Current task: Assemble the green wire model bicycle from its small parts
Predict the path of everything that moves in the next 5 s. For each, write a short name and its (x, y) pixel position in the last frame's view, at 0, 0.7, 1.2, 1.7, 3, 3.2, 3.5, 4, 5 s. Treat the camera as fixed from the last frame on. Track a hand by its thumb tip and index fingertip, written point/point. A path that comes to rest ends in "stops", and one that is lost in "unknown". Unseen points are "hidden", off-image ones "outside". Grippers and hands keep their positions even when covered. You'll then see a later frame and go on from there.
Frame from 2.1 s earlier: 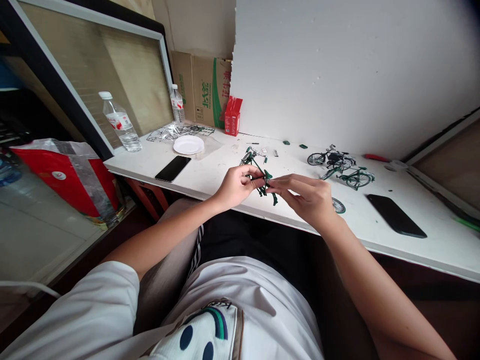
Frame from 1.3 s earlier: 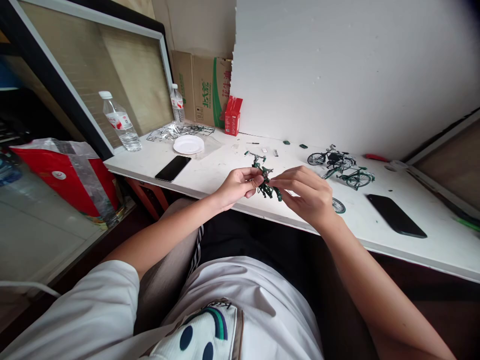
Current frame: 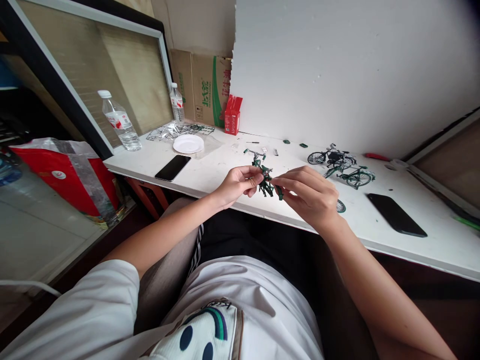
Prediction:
small thin black screwdriver: hidden (298, 190) (298, 190) (298, 190) (298, 190) (295, 189) (293, 179) (290, 161) (271, 169)
left hand: (268, 177)/(262, 177) (267, 174)/(263, 175) (265, 172)/(262, 170) (263, 171)/(260, 170) stops
right hand: (277, 188)/(269, 181) (271, 184)/(271, 176) (268, 181)/(262, 174) (265, 180)/(262, 174) (300, 175)/(293, 173) (303, 190)/(301, 189) (300, 183)/(298, 185) (297, 165)/(292, 160) (280, 177)/(275, 174)

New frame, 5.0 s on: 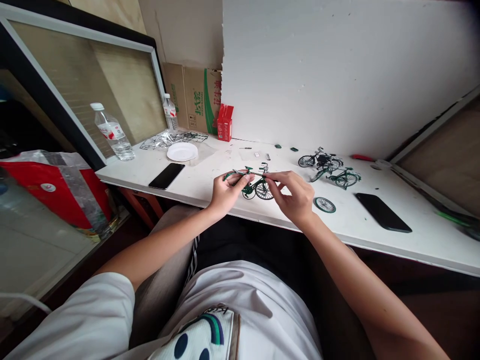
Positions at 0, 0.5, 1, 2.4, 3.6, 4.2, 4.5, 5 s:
small thin black screwdriver: (259, 174) (257, 175) (258, 177) (259, 180) (261, 184) hidden hidden hidden
left hand: (252, 175)/(248, 173) (251, 175)/(248, 173) (252, 176)/(248, 173) (252, 179)/(250, 173) (255, 185)/(257, 179) (255, 186)/(257, 179) (254, 186)/(253, 175) (253, 186)/(254, 174)
right hand: (269, 181)/(264, 179) (267, 182)/(262, 179) (264, 182)/(263, 181) (261, 183)/(266, 191) (262, 187)/(269, 199) (264, 191)/(272, 204) (262, 187)/(270, 201) (263, 186)/(267, 192)

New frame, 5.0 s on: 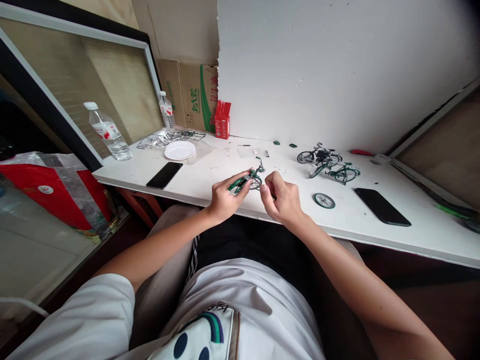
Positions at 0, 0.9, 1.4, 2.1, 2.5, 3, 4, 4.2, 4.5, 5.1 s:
green model bicycle under assembly: (250, 179) (249, 174) (248, 175) (251, 174) (249, 175) (246, 173) (244, 177) (243, 176) (242, 176) (239, 176)
small thin black screwdriver: hidden hidden (259, 176) (263, 175) (262, 173) (259, 171) hidden hidden hidden (278, 169)
left hand: (251, 183)/(252, 171) (251, 183)/(251, 166) (248, 183)/(249, 166) (250, 185)/(252, 167) (249, 184)/(249, 167) (247, 184)/(246, 168) (243, 184)/(245, 169) (241, 183)/(242, 168) (242, 184)/(242, 169) (240, 172)/(236, 166)
right hand: (261, 183)/(265, 190) (262, 179)/(263, 181) (262, 180)/(264, 180) (265, 176)/(268, 187) (266, 179)/(264, 181) (264, 174)/(257, 187) (254, 184)/(252, 186) (257, 179)/(248, 188) (262, 174)/(251, 187) (281, 168)/(275, 171)

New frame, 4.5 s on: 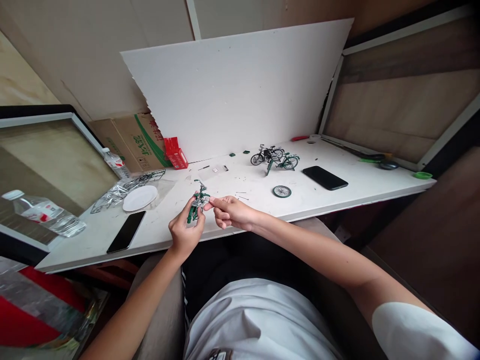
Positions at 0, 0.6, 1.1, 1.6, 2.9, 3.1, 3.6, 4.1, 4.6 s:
green model bicycle under assembly: (198, 203) (197, 203) (196, 202) (196, 188) (203, 177) (201, 181) (199, 182) (201, 180) (206, 183)
left hand: (201, 210)/(194, 197) (195, 200)/(192, 195) (193, 199)/(191, 196) (193, 182)/(193, 182) (206, 182)/(198, 173) (207, 183)/(190, 166) (206, 185)/(191, 166) (207, 188)/(197, 169) (210, 194)/(202, 172)
right hand: (208, 196)/(206, 211) (233, 180)/(231, 184) (250, 185)/(252, 185) (213, 190)/(210, 176) (206, 172)/(208, 174) (205, 178)/(208, 177) (205, 181)/(210, 183) (218, 174)/(216, 178) (225, 174)/(222, 177)

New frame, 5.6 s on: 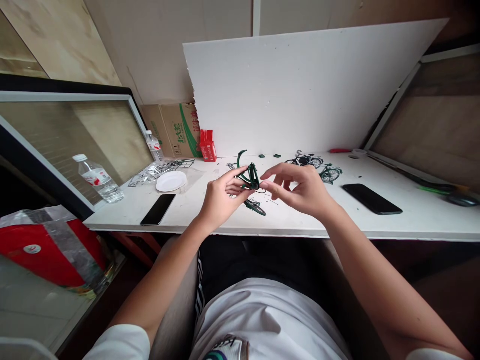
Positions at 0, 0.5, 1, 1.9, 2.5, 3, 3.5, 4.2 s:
green model bicycle under assembly: (251, 182) (252, 180) (254, 188) (256, 190) stops
left hand: (256, 192)/(247, 167) (255, 191)/(246, 172) (253, 195)/(252, 180) (251, 193)/(249, 189) (258, 197)/(251, 194) (255, 196)/(248, 194) (255, 195)/(248, 190) (253, 194)/(250, 186)
right hand: (261, 184)/(261, 182) (265, 186)/(262, 186) (266, 188)/(264, 189) (267, 191)/(252, 187) (269, 188)/(264, 190) (268, 192)/(260, 189) (270, 193)/(261, 195) (269, 195)/(267, 197)

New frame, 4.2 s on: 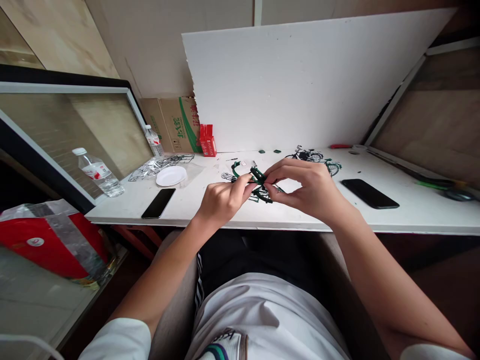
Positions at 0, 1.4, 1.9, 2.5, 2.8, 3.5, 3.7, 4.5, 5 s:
right hand: (268, 187)/(266, 189) (267, 184)/(258, 186) (267, 184)/(260, 187) (258, 184)/(257, 183) (256, 183)/(260, 184) (253, 179)/(258, 182) stops

